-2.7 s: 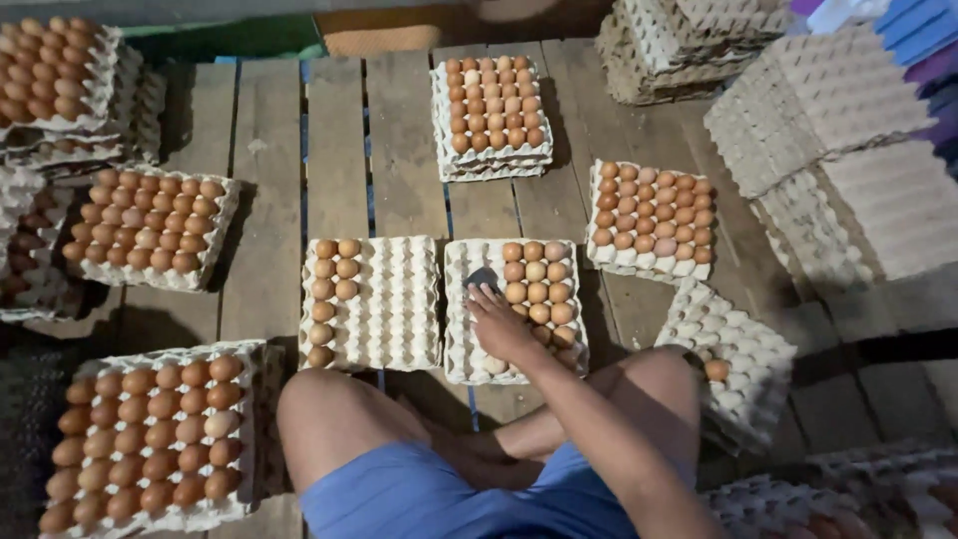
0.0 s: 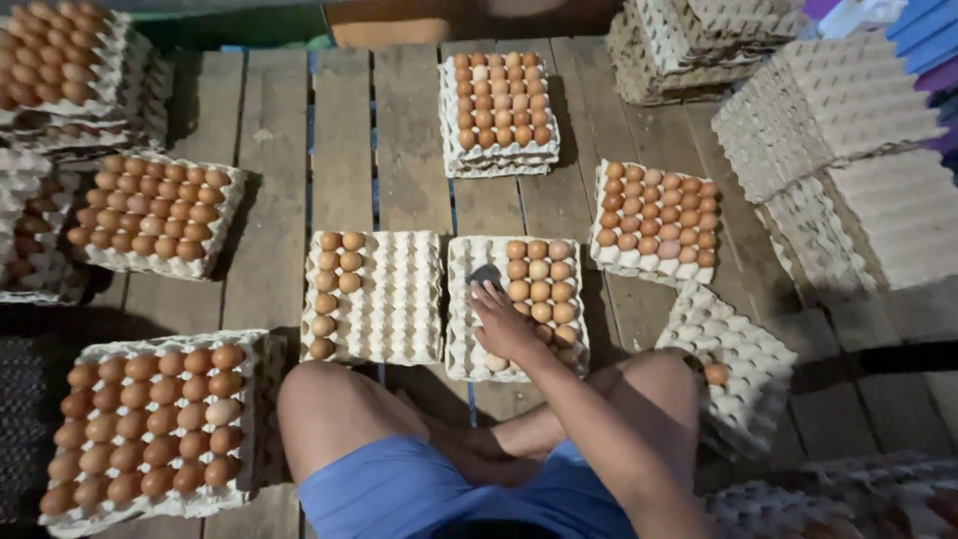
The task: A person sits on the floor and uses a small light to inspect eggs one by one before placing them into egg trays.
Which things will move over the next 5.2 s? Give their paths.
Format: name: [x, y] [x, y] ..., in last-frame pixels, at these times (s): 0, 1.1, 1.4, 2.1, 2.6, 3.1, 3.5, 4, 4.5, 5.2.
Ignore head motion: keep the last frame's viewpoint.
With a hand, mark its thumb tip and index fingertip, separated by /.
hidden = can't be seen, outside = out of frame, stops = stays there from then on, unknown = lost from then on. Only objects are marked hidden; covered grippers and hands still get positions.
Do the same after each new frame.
dark grey abrasive pad: [484, 277] [488, 278] [482, 285] [402, 315] [401, 316] [454, 301] [495, 298] [498, 308] [507, 318] [510, 312]
light brown egg: [350, 281] [350, 281] [350, 281] [350, 281] [350, 281] [390, 299] [481, 317] [483, 313] [494, 331] [498, 323]
left hand: outside [446, 399]/[450, 394] [423, 358]/[419, 352] [354, 308]/[348, 291] [351, 285]/[354, 270] [396, 302]/[383, 285] [486, 324]/[475, 300] [492, 321]/[480, 297] [501, 335]/[488, 314] [504, 328]/[492, 302]
right hand: [476, 329]/[470, 299] [481, 307]/[484, 280] [486, 293]/[484, 286] [409, 328]/[404, 314] [397, 331]/[408, 315] [460, 299]/[464, 290] [497, 308]/[507, 298] [503, 311]/[504, 314] [514, 319]/[511, 322] [518, 307]/[516, 314]

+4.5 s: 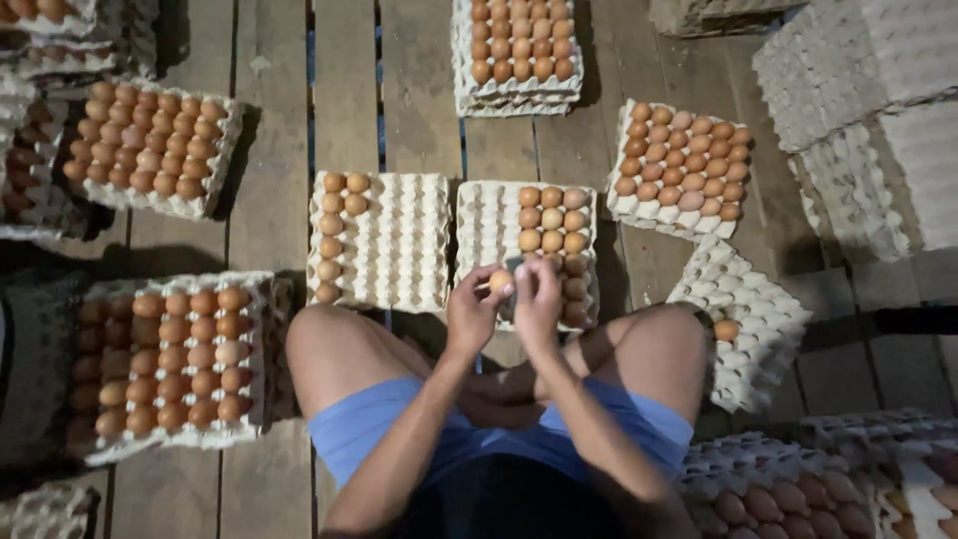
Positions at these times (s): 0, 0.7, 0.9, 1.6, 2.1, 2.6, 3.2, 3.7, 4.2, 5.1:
dark grey abrasive pad: [515, 269] [519, 263] [517, 260] [525, 253] [517, 265] [514, 254] [529, 252] [521, 269] [527, 274] [518, 278]
light brown egg: [501, 281] [506, 274] [504, 269] [510, 265] [501, 258] [499, 243] [511, 256] [503, 258] [511, 271] [501, 267]
left hand: [508, 286]/[496, 264] [512, 279]/[501, 252] [513, 275]/[503, 247] [517, 267]/[504, 237] [518, 267]/[501, 239] [516, 251]/[495, 231] [521, 266]/[507, 228] [523, 274]/[496, 240] [519, 284]/[509, 247] [512, 282]/[498, 251]
right hand: [522, 271]/[519, 273] [527, 258]/[525, 266] [526, 250]/[524, 260] [538, 249]/[529, 251] [535, 249]/[529, 256] [529, 237]/[521, 245] [545, 243]/[539, 249] [537, 255]/[531, 263] [544, 260]/[537, 268] [527, 268]/[525, 278]

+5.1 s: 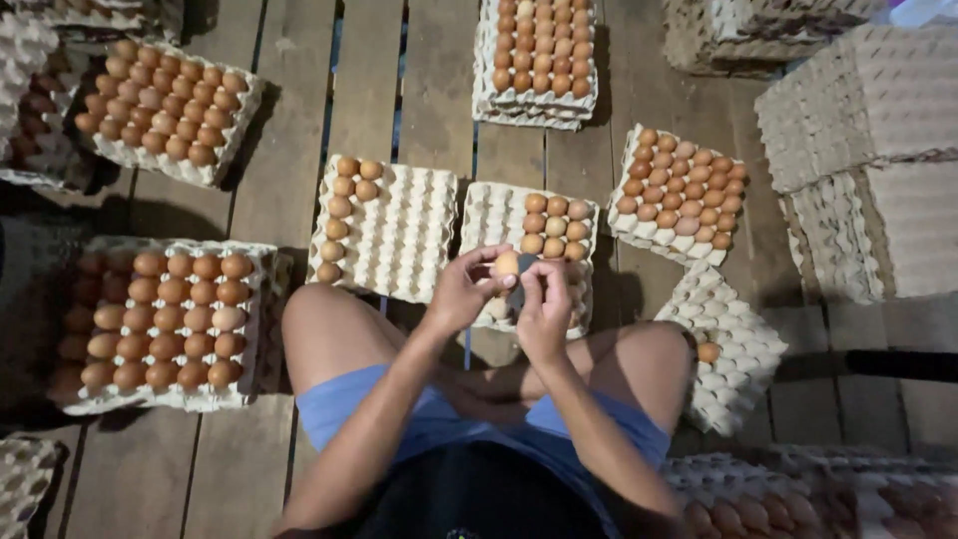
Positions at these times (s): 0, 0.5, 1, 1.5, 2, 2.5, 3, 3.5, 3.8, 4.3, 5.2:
dark grey abrasive pad: [524, 275] [542, 272] [528, 261] [537, 249] [529, 265] [540, 248] [526, 276] [540, 265] [535, 268] [518, 280] [508, 272]
light brown egg: [507, 265] [526, 275] [511, 254] [524, 269] [516, 255] [525, 261] [511, 269] [521, 282] [516, 282] [504, 264] [498, 275]
left hand: [516, 281]/[505, 250] [532, 292]/[520, 254] [523, 270]/[506, 231] [528, 276]/[519, 240] [522, 271]/[512, 232] [528, 275]/[517, 237] [527, 284]/[513, 246] [532, 290]/[524, 255] [530, 291]/[518, 256] [517, 276]/[501, 239] [504, 289]/[490, 237]
right hand: [534, 267]/[530, 277] [559, 264]/[554, 272] [540, 256]/[537, 270] [555, 250]/[549, 257] [539, 258]/[533, 268] [556, 252]/[549, 260] [547, 265]/[540, 278] [556, 269]/[548, 274] [550, 268]/[543, 274] [529, 269]/[528, 277] [517, 263]/[515, 273]

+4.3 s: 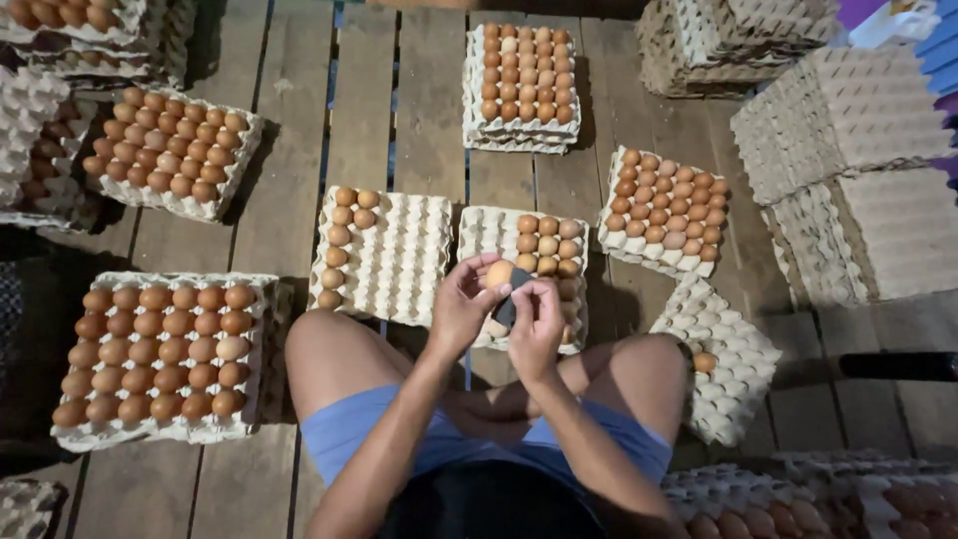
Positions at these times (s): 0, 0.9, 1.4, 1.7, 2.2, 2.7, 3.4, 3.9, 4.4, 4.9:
dark grey abrasive pad: [513, 292] [504, 285] [519, 315] [517, 296] [532, 295] [547, 327] [545, 315] [542, 318] [508, 315] [414, 267]
light brown egg: [500, 275] [493, 285] [510, 296] [499, 281] [517, 292] [497, 268] [501, 281] stops
left hand: [513, 288]/[496, 253] [500, 301]/[485, 251] [519, 305]/[510, 271] [506, 293]/[492, 255] [526, 303]/[513, 269] [504, 273]/[495, 254] [502, 287]/[503, 277] [506, 288]/[506, 276] [456, 296]/[451, 285] [370, 263]/[366, 246]
right hand: [524, 281]/[524, 288] [513, 276]/[510, 285] [536, 288]/[526, 283] [532, 285]/[527, 286] [546, 285]/[542, 280] [568, 317]/[564, 311] [561, 307]/[558, 304] [557, 307]/[554, 305] [518, 304]/[516, 309] [410, 275]/[418, 269]

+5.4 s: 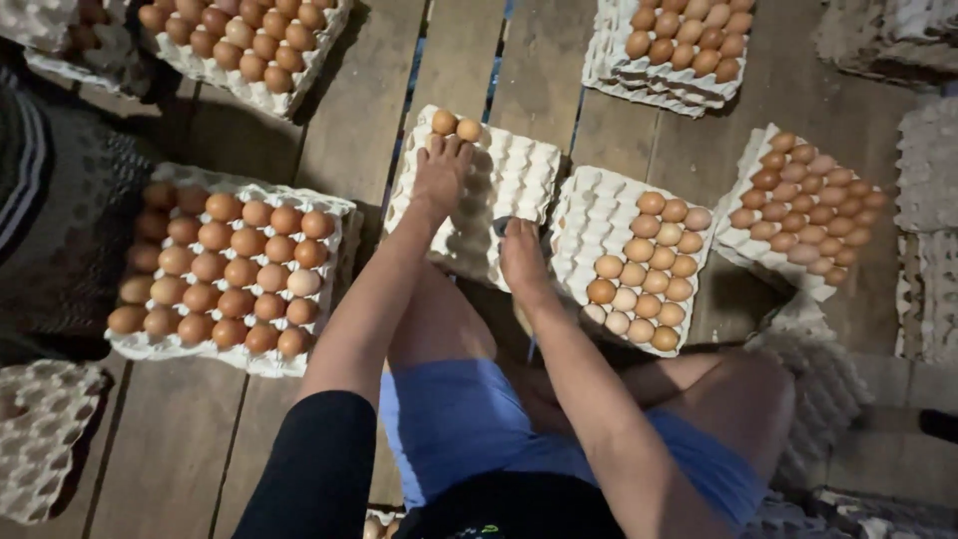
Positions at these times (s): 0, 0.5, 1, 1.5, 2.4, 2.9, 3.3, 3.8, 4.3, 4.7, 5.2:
dark grey abrasive pad: [503, 226] [505, 225] [563, 286] [628, 319] [659, 321] [653, 315] [673, 323] [680, 328] [683, 317] [647, 328] [657, 318]
light brown egg: [463, 153] [469, 159] [542, 276] [621, 309] [634, 309] [634, 288] [652, 297] [660, 303] [656, 328] [629, 314] [635, 332]
left hand: [456, 174]/[469, 149] [472, 175]/[467, 148] [546, 282]/[545, 258] [629, 322]/[616, 290] [640, 317]/[632, 289] [638, 300]/[633, 274] [658, 310]/[652, 277] [668, 317]/[664, 277] [659, 343]/[653, 301] [640, 328]/[625, 293] [647, 341]/[633, 304]
right hand: [501, 238]/[508, 229] [502, 238]/[511, 225] [565, 285]/[575, 280] [634, 324]/[633, 326] [676, 310]/[672, 316] [663, 310]/[661, 317] [693, 319]/[683, 328] [698, 328]/[689, 335] [703, 328]/[693, 332] [664, 318]/[658, 320] [679, 319]/[671, 323]

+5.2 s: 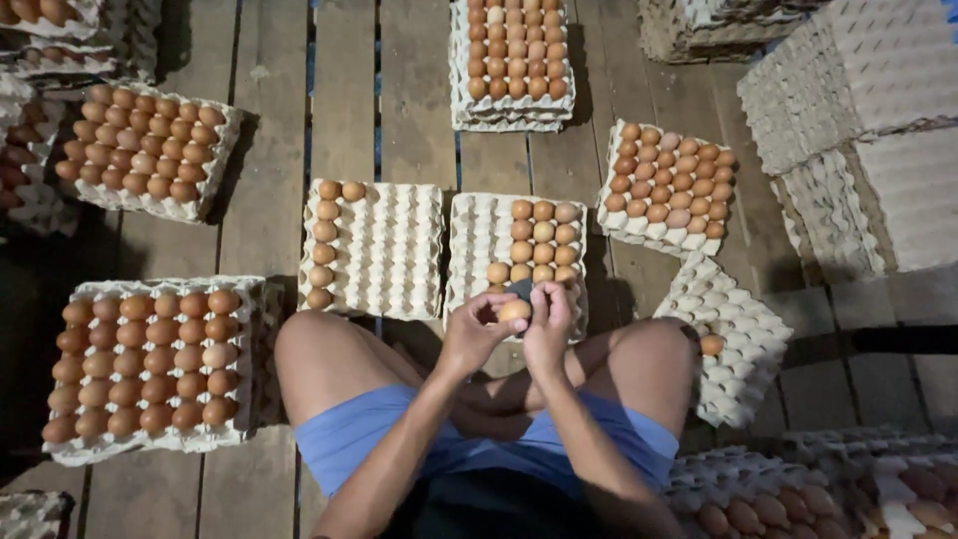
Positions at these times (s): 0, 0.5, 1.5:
dark grey abrasive pad: [522, 295] [514, 312] [512, 330]
left hand: [524, 318]/[510, 290] [506, 309]/[500, 282] [511, 335]/[493, 305]
right hand: [541, 290]/[535, 295] [524, 299]/[521, 305] [525, 320]/[524, 322]

